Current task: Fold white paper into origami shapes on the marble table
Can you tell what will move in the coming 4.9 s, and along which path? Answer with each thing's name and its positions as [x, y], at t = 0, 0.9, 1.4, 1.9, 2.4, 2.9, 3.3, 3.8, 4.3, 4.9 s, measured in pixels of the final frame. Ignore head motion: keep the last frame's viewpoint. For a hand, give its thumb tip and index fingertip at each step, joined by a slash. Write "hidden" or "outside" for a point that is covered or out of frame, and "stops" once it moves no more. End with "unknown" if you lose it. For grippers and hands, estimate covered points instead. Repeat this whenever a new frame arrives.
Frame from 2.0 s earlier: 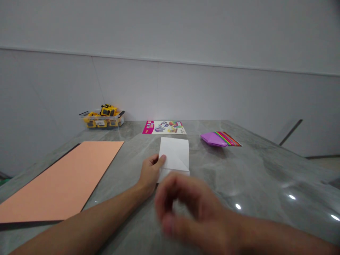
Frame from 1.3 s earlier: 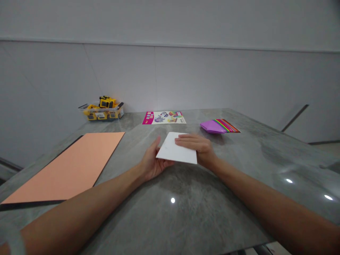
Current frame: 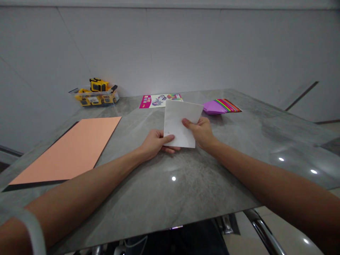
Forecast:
white folded paper: [181, 125] [184, 120] [180, 124] [183, 120] [185, 118] [176, 135] [178, 132] [179, 142] [177, 148] [182, 123]
left hand: [176, 136]/[176, 139] [164, 126]/[166, 129] [174, 132]/[173, 142] [174, 134]/[170, 150] [174, 134]/[168, 151] [173, 136]/[174, 143] [162, 124]/[169, 140] [138, 126]/[152, 152] unknown
right hand: [181, 121]/[180, 120] [182, 118]/[183, 117] [180, 123]/[177, 122] [183, 119]/[183, 117] [185, 118]/[185, 115] [178, 125]/[176, 129] [180, 123]/[180, 128] [181, 128]/[179, 134] [177, 133]/[174, 139] [188, 114]/[184, 118]

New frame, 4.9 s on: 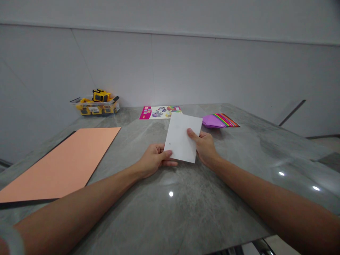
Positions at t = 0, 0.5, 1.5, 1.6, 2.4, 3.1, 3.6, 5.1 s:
white folded paper: [182, 137] [173, 141] [180, 159] [181, 159] [177, 161] [172, 152] [177, 153] [180, 146]
left hand: [175, 152]/[178, 150] [164, 141]/[173, 141] [175, 182]/[174, 148] [175, 182]/[173, 148] [177, 182]/[175, 147] [184, 157]/[183, 152] [185, 159]/[184, 160] [181, 156]/[181, 165]
right hand: [189, 129]/[185, 132] [187, 153]/[170, 154] [194, 170]/[183, 167] [194, 170]/[184, 168] [171, 150]/[172, 153] [175, 143]/[176, 153] [175, 144]/[175, 147] [182, 135]/[182, 140]

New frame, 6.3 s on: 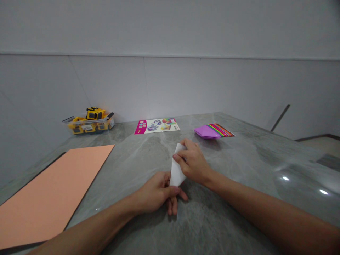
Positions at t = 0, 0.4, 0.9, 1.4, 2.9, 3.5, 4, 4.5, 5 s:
white folded paper: [177, 167] [178, 169] [177, 170] [174, 169] [170, 155] [169, 155] stops
left hand: [185, 189]/[189, 199] [181, 182]/[186, 189] [183, 180]/[187, 186] [178, 171]/[183, 180] [166, 164]/[177, 177] [165, 164]/[173, 184] [160, 161]/[165, 187] [161, 162]/[167, 189] [163, 164]/[174, 188]
right hand: [175, 156]/[176, 162] [176, 156]/[177, 161] [174, 158]/[176, 164] [172, 158]/[175, 156] [169, 162]/[172, 169] [163, 173]/[173, 185] [160, 183]/[168, 198] [161, 181]/[170, 197] [167, 170]/[176, 187]

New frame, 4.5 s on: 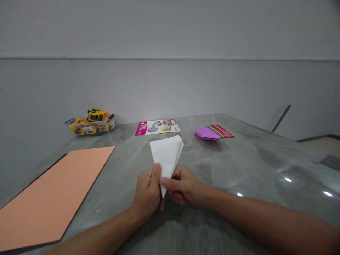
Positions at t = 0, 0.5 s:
left hand: [161, 164]/[167, 191] [164, 166]/[174, 189]
right hand: [162, 183]/[171, 198] [167, 172]/[176, 189]

